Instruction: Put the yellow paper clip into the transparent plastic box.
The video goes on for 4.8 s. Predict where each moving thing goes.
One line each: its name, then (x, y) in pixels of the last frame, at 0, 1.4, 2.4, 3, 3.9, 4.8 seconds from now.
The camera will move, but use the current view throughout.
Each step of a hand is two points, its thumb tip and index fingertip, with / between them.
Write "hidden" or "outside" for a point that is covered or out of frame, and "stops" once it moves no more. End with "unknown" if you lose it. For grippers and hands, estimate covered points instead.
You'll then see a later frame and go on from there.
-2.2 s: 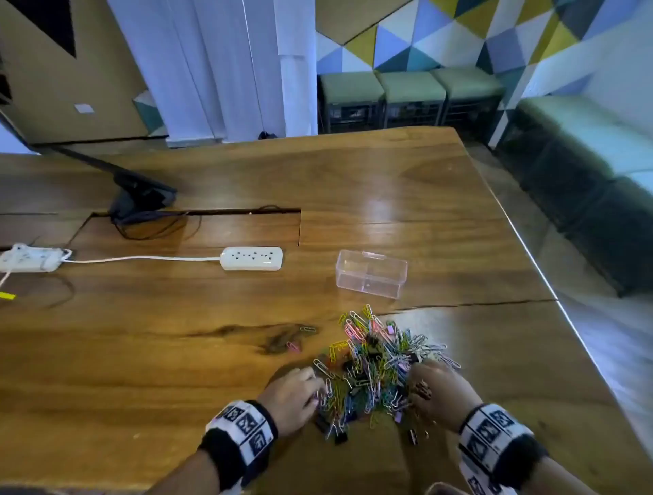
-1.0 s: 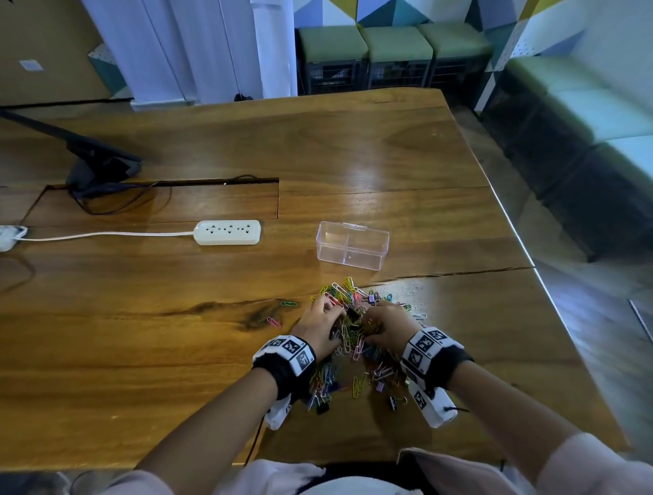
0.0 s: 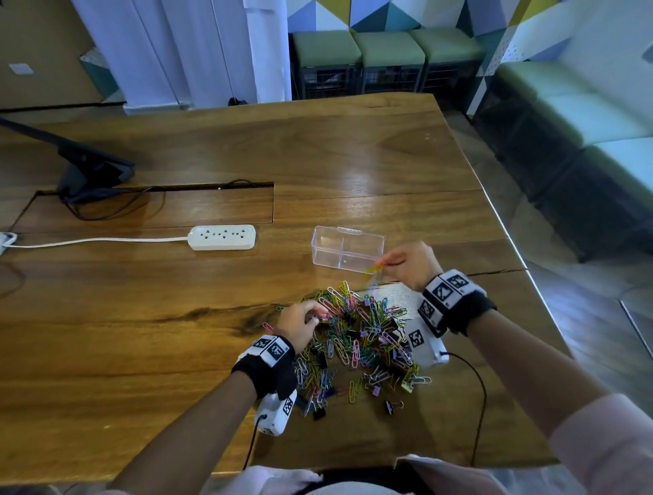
yellow paper clip: (373, 269) (351, 262) (351, 262) (351, 262) hidden hidden
left hand: (315, 318)/(327, 314) (315, 313)/(320, 303) (317, 291)/(321, 284) (349, 232)/(360, 226) (340, 251)/(363, 254) (354, 250)/(367, 245)
right hand: (379, 269)/(376, 264) (399, 274)/(387, 264) (356, 330)/(355, 311) (406, 332)/(391, 300) (394, 322)/(395, 314) (401, 309)/(402, 309)

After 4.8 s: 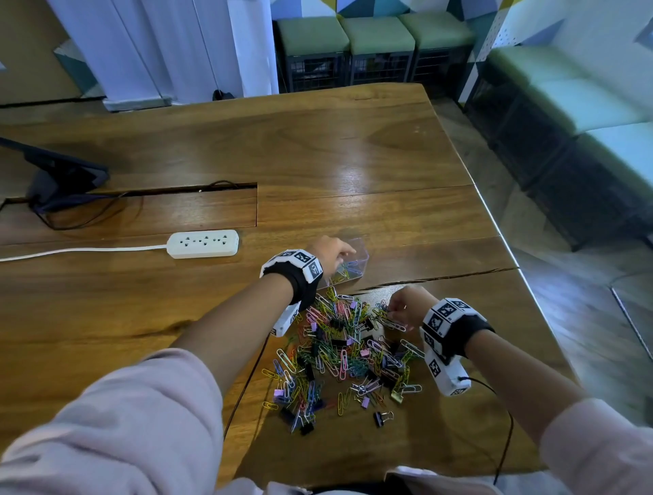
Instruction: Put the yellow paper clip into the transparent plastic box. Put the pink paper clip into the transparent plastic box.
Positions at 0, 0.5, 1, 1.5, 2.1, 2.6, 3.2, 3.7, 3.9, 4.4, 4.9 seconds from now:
transparent plastic box: (341, 260) (328, 263) stops
yellow paper clip: hidden (387, 319) (361, 261) (347, 250) hidden hidden hidden hidden hidden hidden hidden
black binder clip: hidden hidden hidden hidden hidden hidden hidden hidden hidden (362, 267) (349, 257)
left hand: (340, 256)/(354, 249) (345, 280)/(350, 266) (329, 354)/(314, 312) (307, 337)/(314, 327) (303, 343)/(319, 333) (338, 400)/(339, 368) (349, 402)/(335, 357) (339, 372)/(339, 355) (331, 366)/(340, 352) (349, 388)/(354, 362) (347, 379)/(344, 363)
right hand: (390, 314)/(391, 314) (390, 321)/(391, 319) (371, 263)/(374, 269) (355, 251)/(355, 255) (366, 287)/(349, 281) (366, 393)/(349, 358) (358, 371)/(350, 360) (360, 352)/(362, 349) (364, 344)/(366, 341) (361, 259)/(360, 255) (354, 250)/(350, 249)

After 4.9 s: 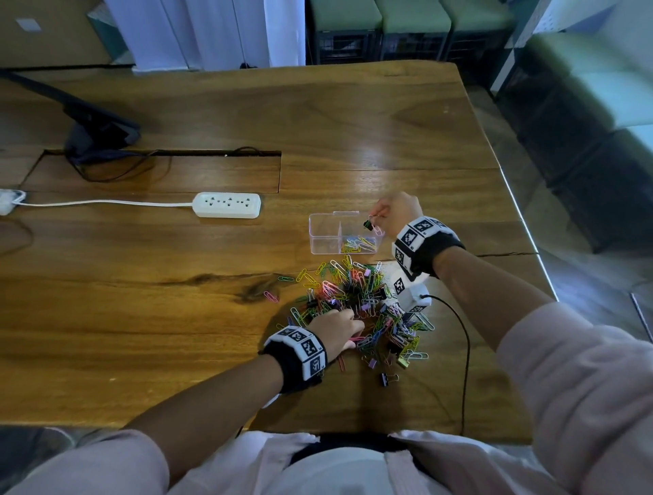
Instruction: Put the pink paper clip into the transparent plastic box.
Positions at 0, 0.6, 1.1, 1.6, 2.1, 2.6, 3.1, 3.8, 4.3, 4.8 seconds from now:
black binder clip: (368, 225) (375, 217) (384, 270) hidden hidden hidden hidden hidden hidden hidden
pink paper clip: (356, 340) (356, 339) (354, 318) (353, 298) (354, 222) (353, 219) hidden hidden hidden hidden
left hand: (357, 341)/(355, 326) (358, 341)/(355, 326) (349, 329)/(353, 332) (357, 296)/(355, 295) (354, 227)/(352, 225) (354, 230)/(353, 233) (353, 223)/(345, 225) (379, 347)/(386, 338) (374, 371)/(380, 358) (376, 350)/(376, 345)
right hand: (374, 219)/(370, 218) (383, 215)/(381, 213) (390, 263)/(384, 260) (408, 303)/(402, 298) (415, 370)/(407, 335) (408, 353)/(404, 341) (408, 346)/(400, 342) (411, 351)/(404, 346) (408, 346)/(406, 347) (412, 345)/(412, 348)

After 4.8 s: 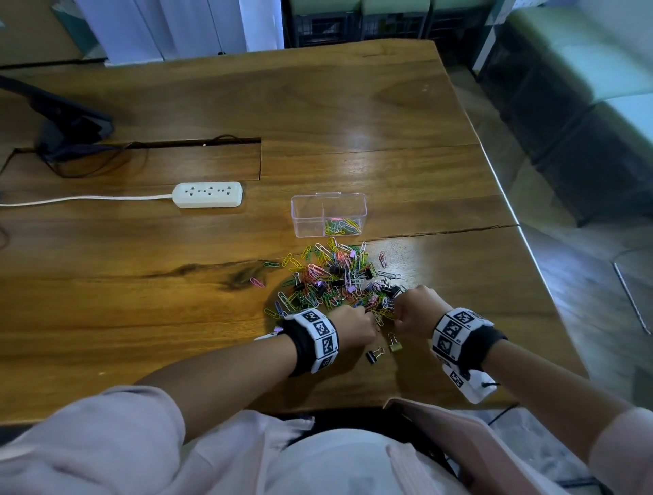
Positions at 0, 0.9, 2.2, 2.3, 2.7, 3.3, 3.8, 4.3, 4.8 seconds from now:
green paper clip: hidden hidden (402, 297) (409, 292) (381, 221) hidden hidden hidden hidden
left hand: (364, 328)/(364, 323) (334, 203)/(329, 204) (369, 322)/(379, 310) (368, 321)/(375, 312) (349, 329)/(352, 328) (362, 309)/(361, 306) (367, 311)/(366, 312) (357, 277)/(359, 276) (332, 203)/(336, 193)
right hand: (399, 321)/(398, 324) (397, 321)/(403, 324) (403, 299)/(406, 301) (404, 287)/(408, 288) (383, 226)/(383, 224) (357, 198)/(351, 202) (371, 212)/(357, 210) (391, 271)/(380, 269) (341, 325)/(333, 315)

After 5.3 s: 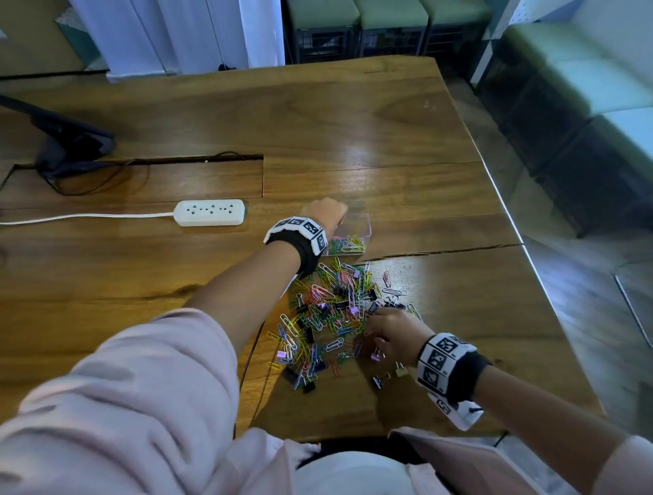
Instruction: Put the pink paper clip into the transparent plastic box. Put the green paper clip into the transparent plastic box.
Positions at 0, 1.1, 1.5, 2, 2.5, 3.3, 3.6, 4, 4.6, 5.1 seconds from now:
left hand: (328, 217)/(335, 221) (326, 346)/(312, 336) (324, 370)/(320, 338) (322, 363)/(325, 342) (322, 350)/(319, 342) (327, 277)/(324, 272) (330, 240)/(326, 236) (339, 231)/(338, 228) (340, 228)/(346, 226) (331, 325)/(329, 309)
right hand: (374, 337)/(364, 330) (346, 345)/(339, 341) (349, 340)/(345, 332) (352, 340)/(347, 334) (351, 340)/(347, 333) (363, 239)/(364, 233) (359, 218)/(360, 215) (371, 222)/(363, 217) (371, 245)/(360, 240) (353, 315)/(347, 297)

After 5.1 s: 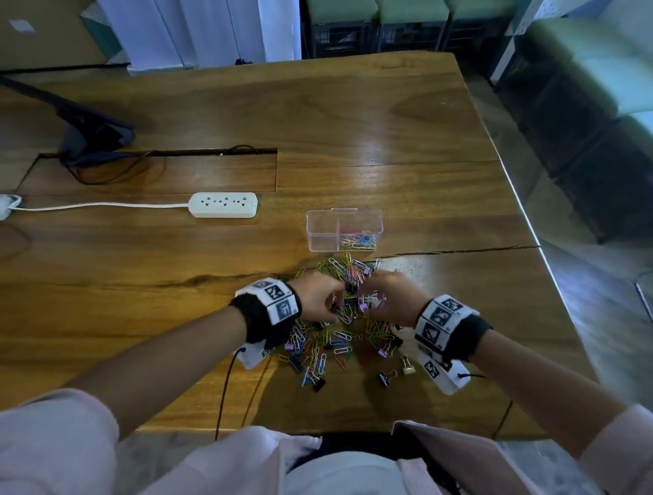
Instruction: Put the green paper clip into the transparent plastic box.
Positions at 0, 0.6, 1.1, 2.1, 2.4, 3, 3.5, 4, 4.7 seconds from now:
left hand: (339, 320)/(338, 304) (328, 364)/(309, 331) (324, 345)/(319, 333) (320, 321)/(323, 315) (330, 269)/(332, 258) (352, 224)/(357, 218) (344, 219)/(356, 217) (302, 222)/(321, 222) (312, 243)/(324, 239)
right hand: (362, 312)/(356, 293) (341, 370)/(330, 327) (341, 356)/(336, 340) (346, 350)/(343, 347) (349, 348)/(350, 348) (357, 343)/(359, 331) (359, 338)/(362, 337) (365, 276)/(366, 274) (358, 219)/(353, 219)

